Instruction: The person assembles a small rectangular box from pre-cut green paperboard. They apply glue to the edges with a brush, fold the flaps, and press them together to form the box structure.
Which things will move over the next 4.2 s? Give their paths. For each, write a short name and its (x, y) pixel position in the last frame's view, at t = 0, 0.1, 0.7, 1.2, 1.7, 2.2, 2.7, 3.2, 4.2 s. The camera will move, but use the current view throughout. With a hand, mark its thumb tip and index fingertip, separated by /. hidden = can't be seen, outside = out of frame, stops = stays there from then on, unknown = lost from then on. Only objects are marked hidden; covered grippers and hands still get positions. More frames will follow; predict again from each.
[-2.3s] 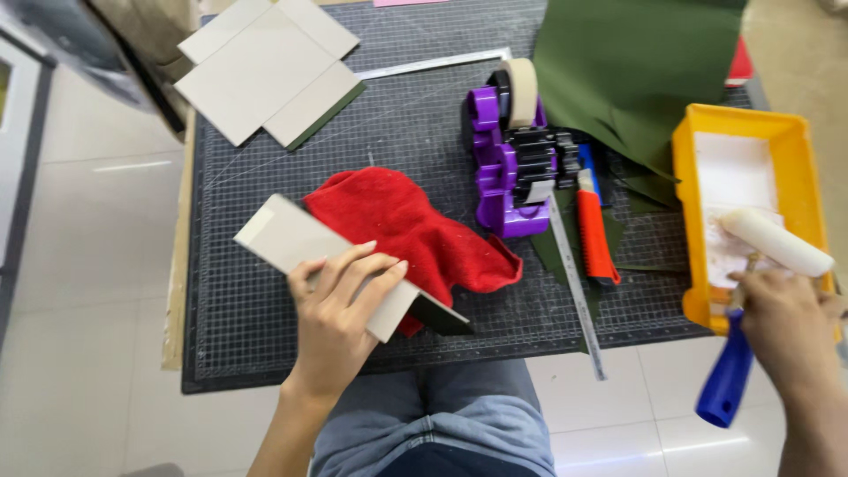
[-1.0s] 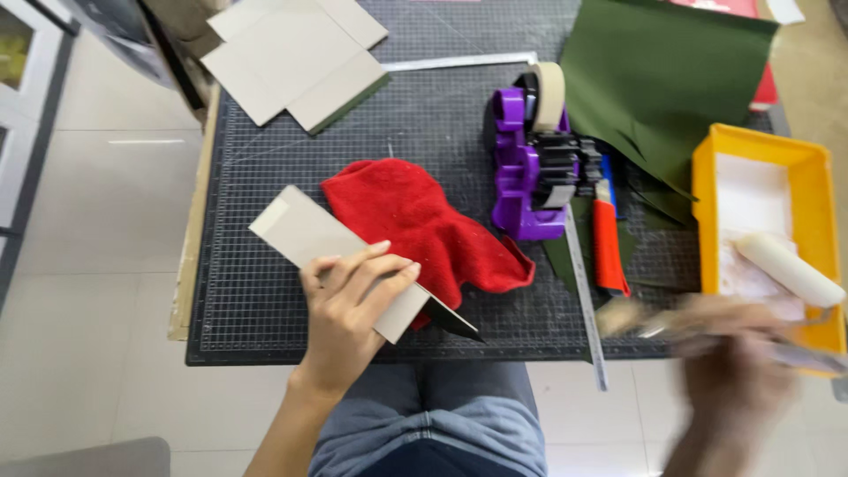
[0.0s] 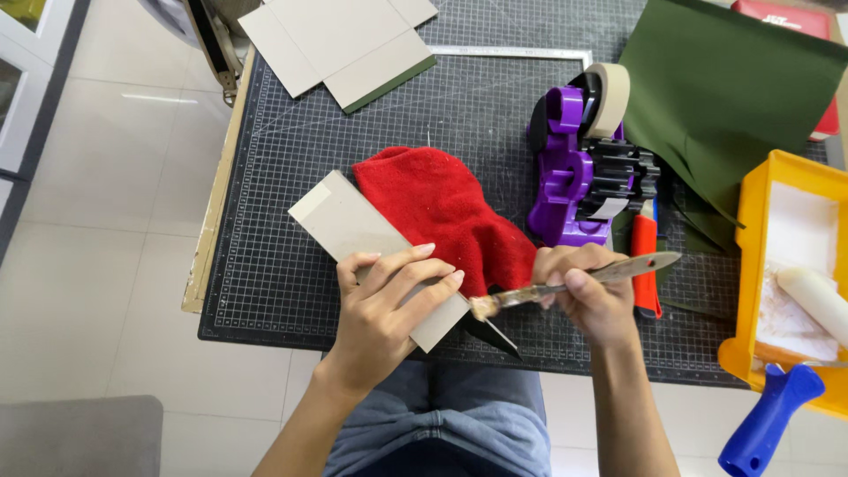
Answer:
green-lined paperboard box: (395, 268) (395, 267) (396, 266) (396, 266) (397, 266) (397, 269) (388, 281) (394, 304) (406, 322)
wooden glue brush: (575, 282) (598, 284) (572, 286) (576, 298) (579, 302) (578, 300) (521, 299) (522, 298) (609, 313)
left hand: (446, 300)/(457, 277) (447, 301)/(459, 277) (451, 298)/(459, 276) (451, 298)/(459, 276) (455, 301)/(461, 278) (454, 300)/(462, 277) (447, 285)/(445, 256) (444, 326)/(448, 271) (452, 357)/(452, 297)
right hand: (578, 275)/(564, 283) (591, 272)/(577, 285) (586, 283)/(565, 292) (589, 291)/(569, 303) (584, 297)/(564, 303) (578, 297)/(564, 303) (520, 348)/(504, 302) (479, 285)/(496, 271) (531, 309)/(571, 299)

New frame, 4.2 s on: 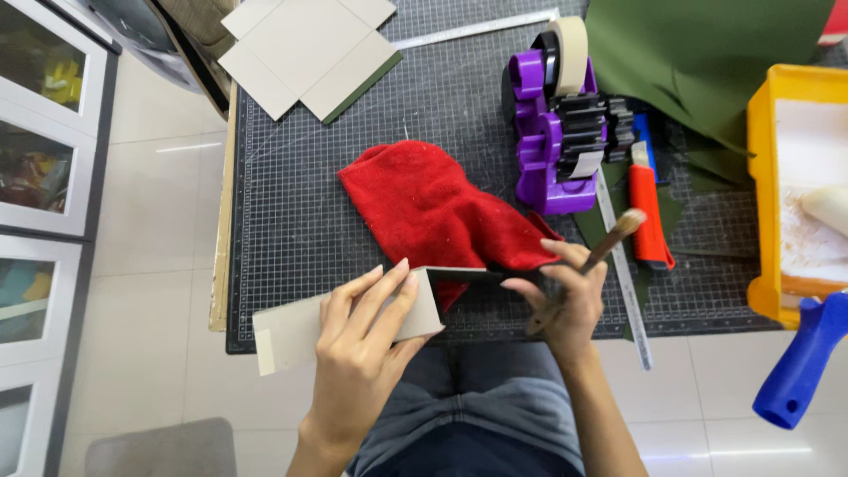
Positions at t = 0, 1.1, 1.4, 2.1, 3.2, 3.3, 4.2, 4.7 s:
green-lined paperboard box: (378, 310) (349, 327) stops
wooden glue brush: (586, 270) (480, 331) (472, 318) (470, 312) (470, 312) (470, 312) outside outside
left hand: (427, 338)/(411, 279) (420, 346)/(414, 290) (431, 353)/(415, 298) (440, 354)/(423, 291) (440, 352)/(421, 292) (447, 358)/(419, 295) (440, 342)/(413, 301) (436, 341)/(413, 300)
right hand: (509, 279)/(544, 262) (466, 355)/(443, 305) (459, 352)/(439, 309) (446, 349)/(436, 301) (446, 352)/(437, 303) (445, 352)/(437, 300) outside (828, 231)/(835, 238)

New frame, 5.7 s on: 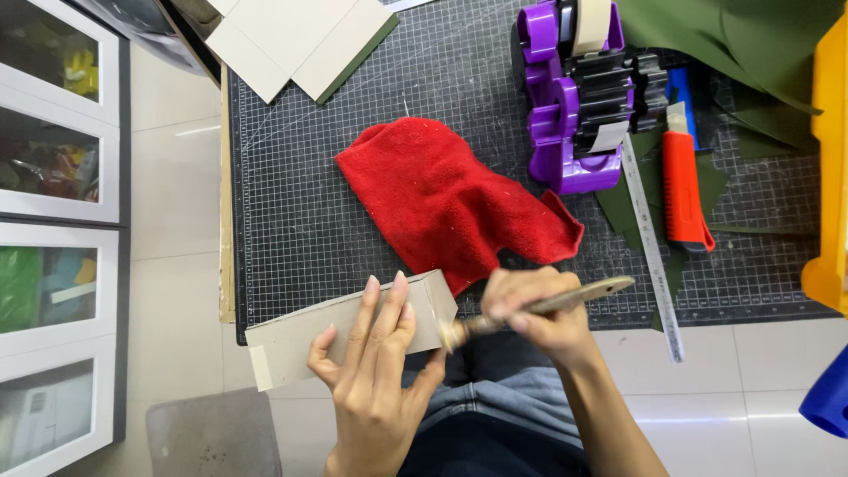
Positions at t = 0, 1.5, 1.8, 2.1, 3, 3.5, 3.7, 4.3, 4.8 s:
wooden glue brush: (538, 309) (534, 307) (518, 268) (530, 296) (543, 307) (576, 392) (828, 307) outside outside
piece of masking tape: (610, 136) (610, 136) (610, 136) (610, 136) (610, 136) (610, 136) (610, 136) (593, 124) (487, 174)
right hand: (512, 325)/(498, 312) (513, 324)/(499, 310) (492, 279)/(480, 267) (505, 314)/(488, 304) (496, 292)/(488, 286) (509, 367)/(503, 364) (798, 308)/(786, 304) (622, 148)/(631, 134) (558, 181)/(567, 196)

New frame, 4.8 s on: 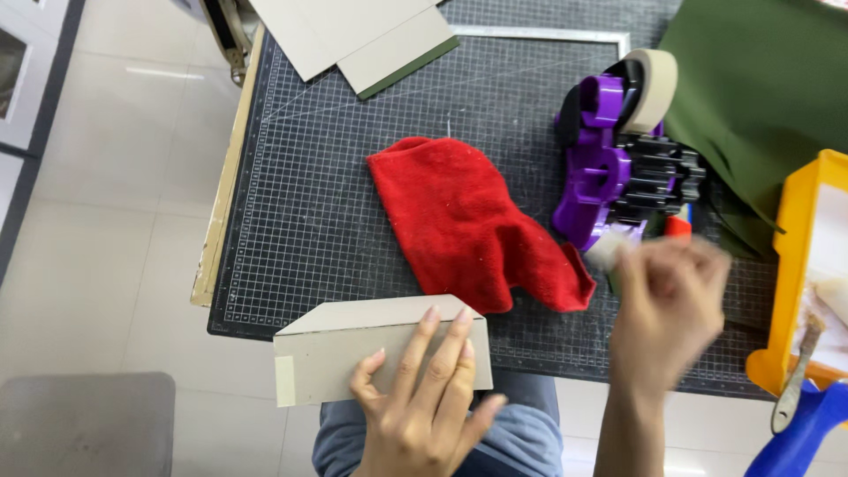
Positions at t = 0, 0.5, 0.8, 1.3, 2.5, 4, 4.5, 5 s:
piece of masking tape: (607, 249) (485, 353) (475, 351) (470, 349) (469, 350) (480, 360) (507, 366) (507, 364)
left hand: (500, 390)/(464, 351) (493, 388)/(465, 341) (474, 375)/(461, 326) (470, 371)/(447, 325) (471, 368)/(450, 326) (480, 371)/(455, 320) (479, 383)/(488, 347) (488, 370)/(488, 348)
right hand: (619, 258)/(625, 274) (511, 355)/(512, 353) (506, 354)/(507, 354) (503, 352)/(504, 353) (486, 338)/(506, 355) (526, 314)/(488, 300) (502, 343)/(489, 371) (501, 342)/(481, 361)

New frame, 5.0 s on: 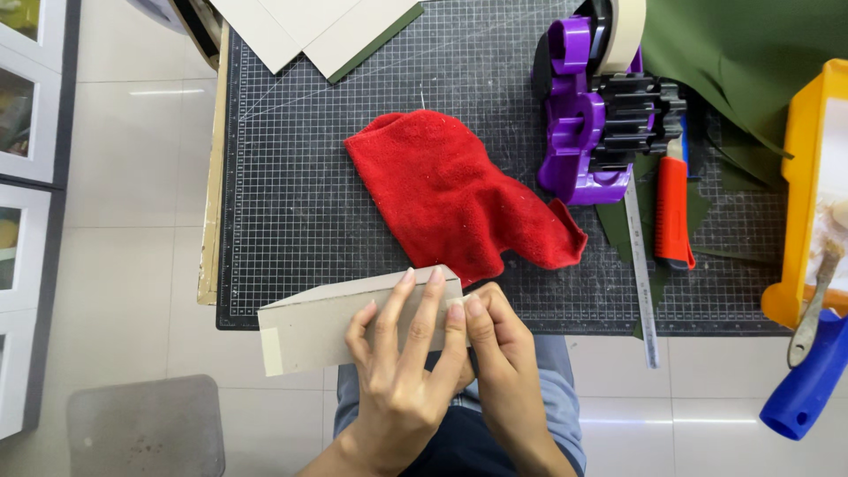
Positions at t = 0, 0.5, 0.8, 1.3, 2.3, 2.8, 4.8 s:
green-lined paperboard box: (363, 321) (360, 326) (359, 331) (360, 326) (362, 274) (374, 279) (334, 331)
wooden glue brush: (815, 305) (815, 305) (815, 305) (815, 305) (815, 305) (815, 305) (793, 293)
left hand: (460, 332)/(457, 311) (458, 331)/(458, 311) (457, 337)/(456, 312) (456, 329)/(459, 298) (354, 210)/(357, 199) (277, 218)/(277, 208) (370, 386)/(365, 352)
right hand: (475, 303)/(458, 324) (473, 307)/(462, 309) (468, 298)/(463, 314) (472, 296)/(459, 312) (441, 302)/(453, 229) (538, 267)/(527, 254) (823, 308)/(795, 291)

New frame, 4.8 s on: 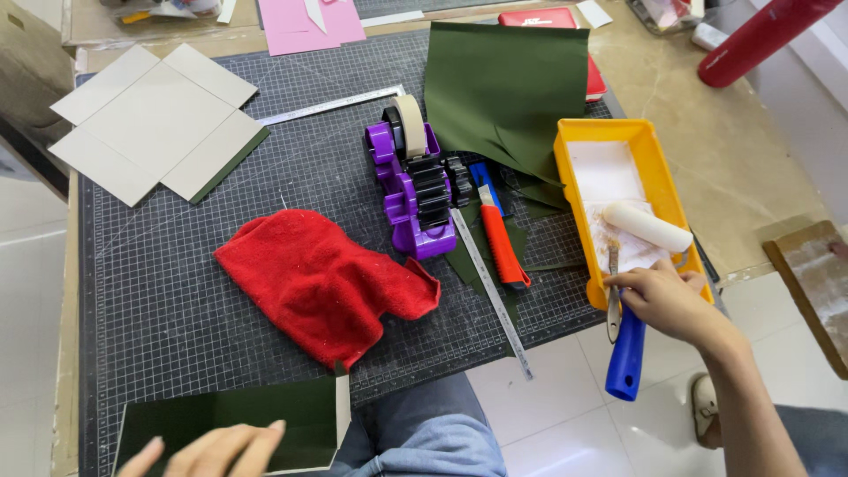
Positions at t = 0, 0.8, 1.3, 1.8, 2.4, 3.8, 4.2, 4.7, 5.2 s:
green-lined paperboard box: (233, 427) (253, 431) (252, 437) stops
wooden glue brush: (613, 291) (650, 250) (629, 261) (464, 418) (463, 415) (398, 377) (394, 408) (414, 386) (426, 311)
left hand: (274, 467)/(267, 436) outside/(338, 450) (324, 463)/(330, 455) (326, 461)/(328, 458) (326, 461)/(328, 457) (318, 471)/(324, 461) stops
right hand: (627, 296)/(610, 288) (635, 243)/(639, 239) (589, 285)/(587, 280) (440, 427)/(431, 413) (447, 427)/(432, 415) (385, 395)/(364, 386) (380, 426)/(352, 423) (384, 392)/(382, 379) (406, 312)/(408, 305)

